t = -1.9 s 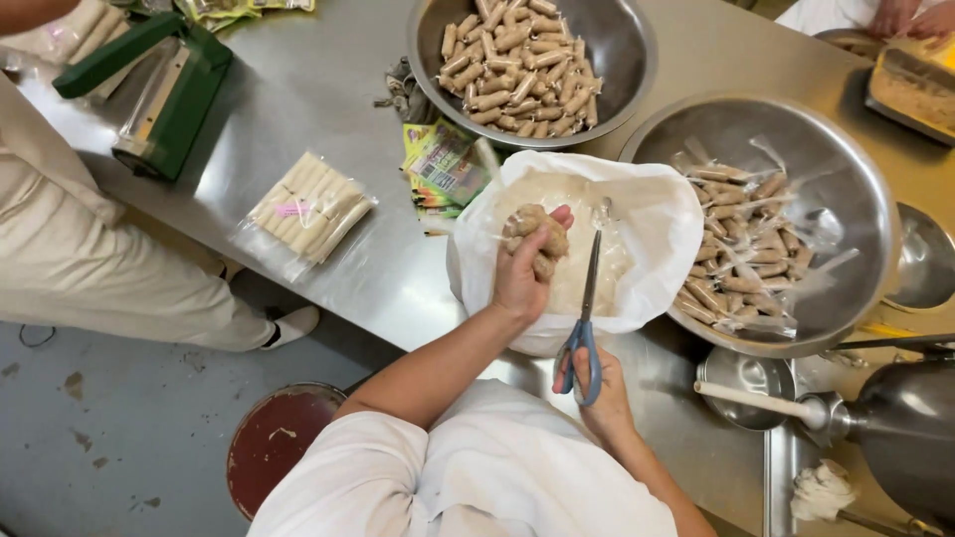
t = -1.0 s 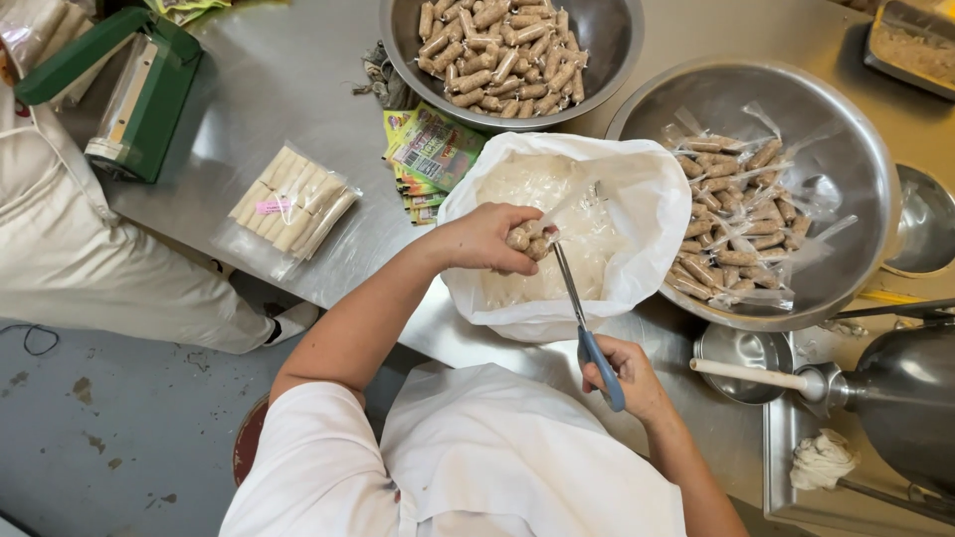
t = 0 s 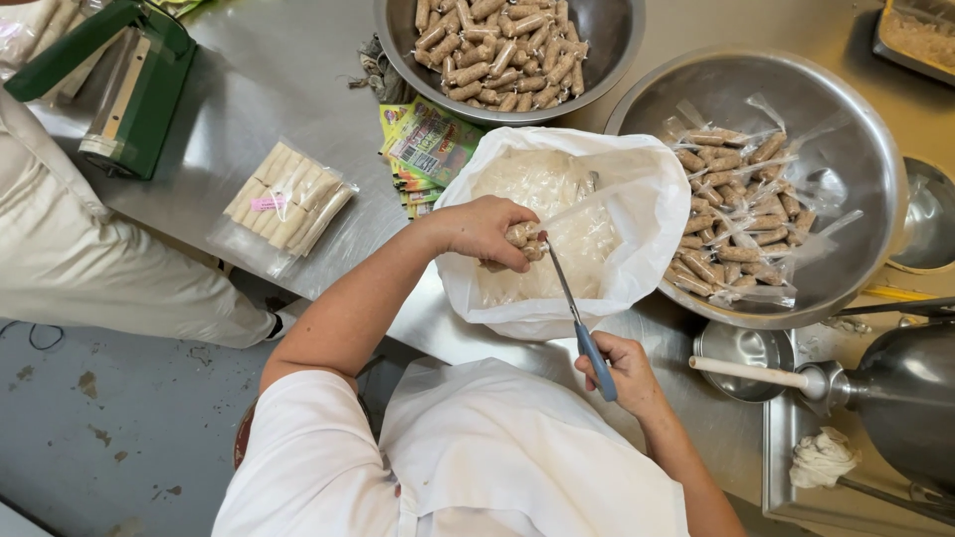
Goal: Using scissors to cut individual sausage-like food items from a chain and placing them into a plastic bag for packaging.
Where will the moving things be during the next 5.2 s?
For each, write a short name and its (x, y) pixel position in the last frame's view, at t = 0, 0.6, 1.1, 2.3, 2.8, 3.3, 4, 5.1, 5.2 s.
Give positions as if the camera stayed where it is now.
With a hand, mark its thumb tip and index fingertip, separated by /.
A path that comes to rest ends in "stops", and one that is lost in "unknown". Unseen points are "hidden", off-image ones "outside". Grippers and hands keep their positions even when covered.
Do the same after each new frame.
blue-handled scissors: (577, 322) (565, 317) (568, 316) (568, 323) (565, 327) (565, 316) (729, 378) (778, 369) (780, 370)
bunch of wrapped sausages: (522, 240) (520, 250) (522, 256) (516, 253) (498, 219) (506, 241) hidden hidden hidden
left hand: (526, 280)/(538, 250) (520, 279)/(534, 243) (519, 283)/(539, 249) (506, 270)/(525, 248) (509, 243)/(526, 208) (518, 270)/(530, 235) (775, 210)/(782, 217) (751, 245)/(760, 234) (732, 240)/(746, 241)
right hand: (569, 362)/(587, 376) (554, 359)/(579, 369) (556, 358)/(579, 366) (567, 355)/(571, 371) (555, 369)/(564, 371) (555, 350)/(566, 366) (719, 419)/(686, 430) (767, 393)/(736, 405) (771, 393)/(737, 407)

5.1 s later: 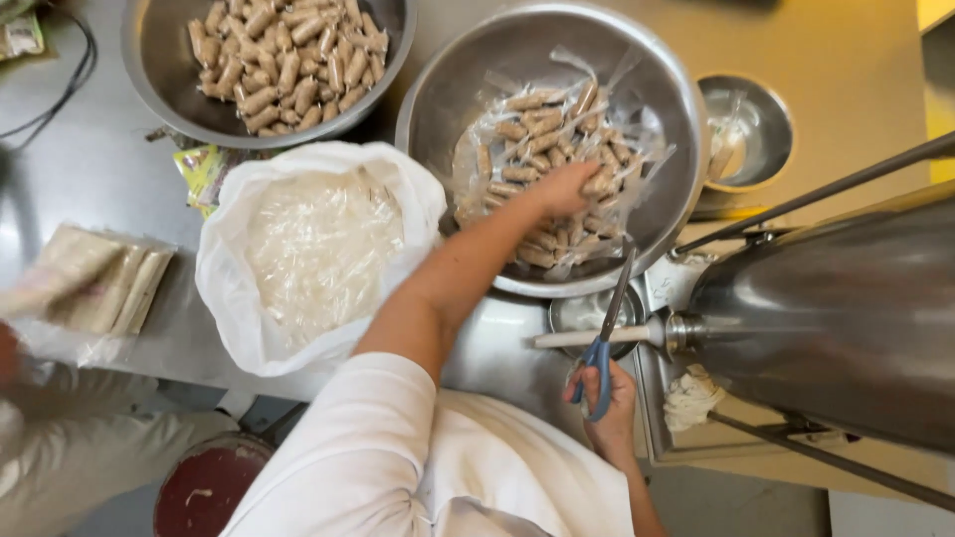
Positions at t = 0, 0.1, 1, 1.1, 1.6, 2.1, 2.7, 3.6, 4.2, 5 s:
blue-handled scissors: (603, 337) (603, 338) (595, 336) (596, 337) (494, 347) (317, 347) (331, 339) (358, 314) (347, 334) (353, 333)
bunch of wrapped sausages: (598, 180) (589, 190) (512, 136) (499, 127) (409, 63) (220, 213) (243, 215) (287, 244) (282, 233) (285, 245)
left hand: (587, 206)/(592, 193) (564, 207)/(578, 204) (536, 223)/(537, 208) (548, 218)/(546, 205) (439, 104)/(425, 10) (210, 192)/(213, 176) (233, 198)/(234, 190) (256, 222)/(299, 208) (255, 214)/(290, 200) (266, 226)/(293, 205)
right hand: (590, 366)/(575, 381) (592, 366)/(576, 384) (579, 364)/(567, 383) (579, 367)/(568, 387) (470, 396)/(477, 399) (309, 382)/(333, 405) (318, 372)/(344, 391) (337, 352)/(371, 356) (335, 368)/(355, 387) (342, 364)/(359, 386)

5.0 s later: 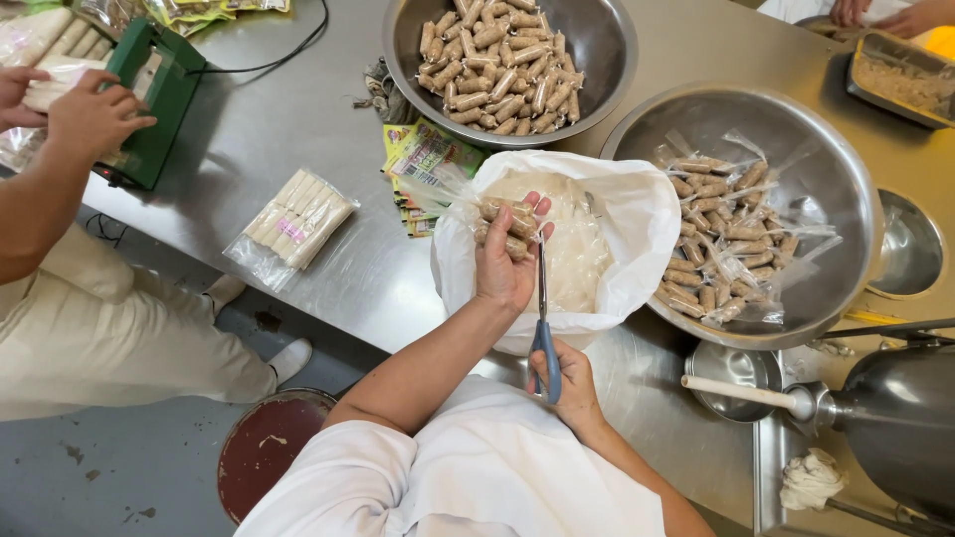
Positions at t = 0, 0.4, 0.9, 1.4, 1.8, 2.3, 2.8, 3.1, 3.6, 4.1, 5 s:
blue-handled scissors: (542, 321) (542, 321) (548, 315) (549, 315) (548, 316) (558, 315) (560, 327) (557, 323) (562, 319) stops
bunch of wrapped sausages: (507, 227) (509, 231) (518, 249) (523, 250) (520, 250) (515, 239) (524, 233) (521, 237) (525, 253) (511, 247) (523, 271)
left hand: (506, 206)/(522, 195) (511, 214)/(517, 203) (520, 232)/(530, 222) (528, 233)/(538, 223) (527, 235)/(536, 225) (538, 235)/(520, 216) (522, 259)/(536, 211) (515, 259)/(531, 213) (509, 271)/(532, 228) (504, 271)/(521, 222) (512, 296)/(539, 249)
right hand: (528, 346)/(530, 371) (519, 357)/(544, 365) (526, 346)/(539, 362) (533, 342)/(533, 359) (534, 342)/(531, 364) (548, 342)/(540, 368) (545, 367)/(560, 372) (543, 364)/(557, 374) (545, 359)/(567, 369) (554, 370)/(575, 381) (552, 362)/(571, 377)

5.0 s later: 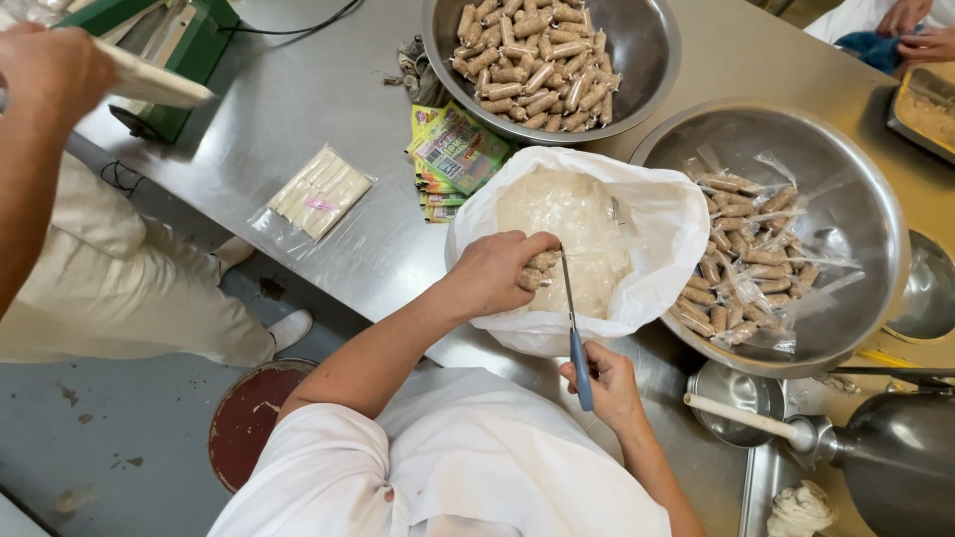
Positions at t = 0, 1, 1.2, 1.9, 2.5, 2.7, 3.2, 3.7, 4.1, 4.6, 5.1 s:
blue-handled scissors: (575, 328) (784, 427) (807, 458) (785, 425) (788, 381) (801, 350) (793, 412) (768, 400) (728, 413) (566, 356) (548, 341)
bunch of wrapped sausages: hidden hidden hidden hidden hidden hidden (804, 284) (785, 291) (768, 258) (551, 205) (530, 214)
left hand: (524, 292)/(558, 248) (773, 271)/(779, 277) (703, 273)/(696, 268) (699, 295)/(689, 287) (655, 265)/(651, 267) (657, 255)/(659, 260) (761, 246)/(771, 251) (800, 277)/(801, 276) (781, 247)/(788, 225) (568, 196)/(565, 166) (554, 208)/(534, 183)
right hand: (556, 363)/(573, 379) (750, 452)/(716, 448) (784, 477)/(733, 486) (770, 447)/(736, 464) (704, 390)/(684, 410) (693, 368)/(675, 388) (744, 383)/(724, 403) (742, 415)/(730, 437) (703, 450)/(680, 452) (549, 387)/(545, 407) (526, 369)/(526, 394)

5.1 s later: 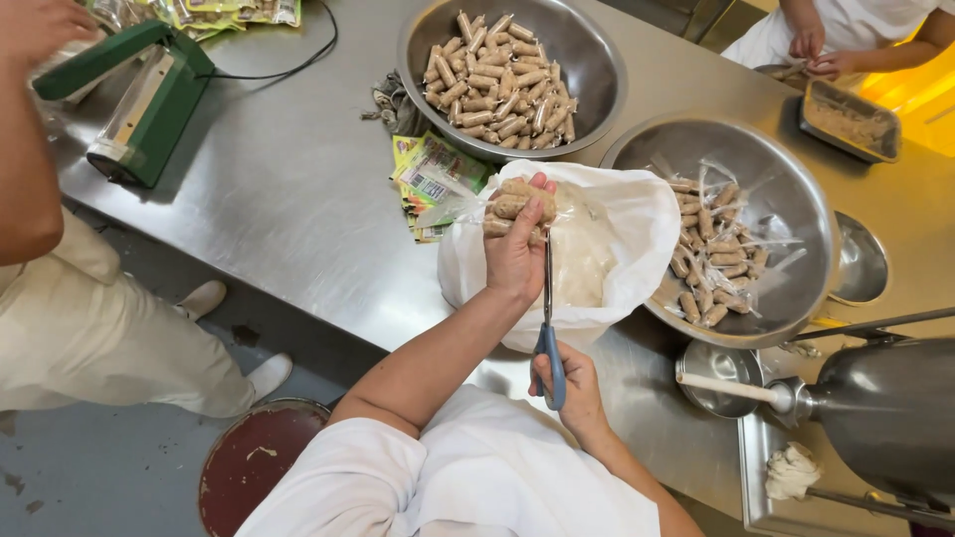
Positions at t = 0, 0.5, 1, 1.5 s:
blue-handled scissors: (548, 324) (561, 321) (564, 317) (559, 307)
right hand: (532, 351)/(533, 377) (545, 346)/(548, 370) (550, 348)/(548, 368) (548, 335)/(549, 359)

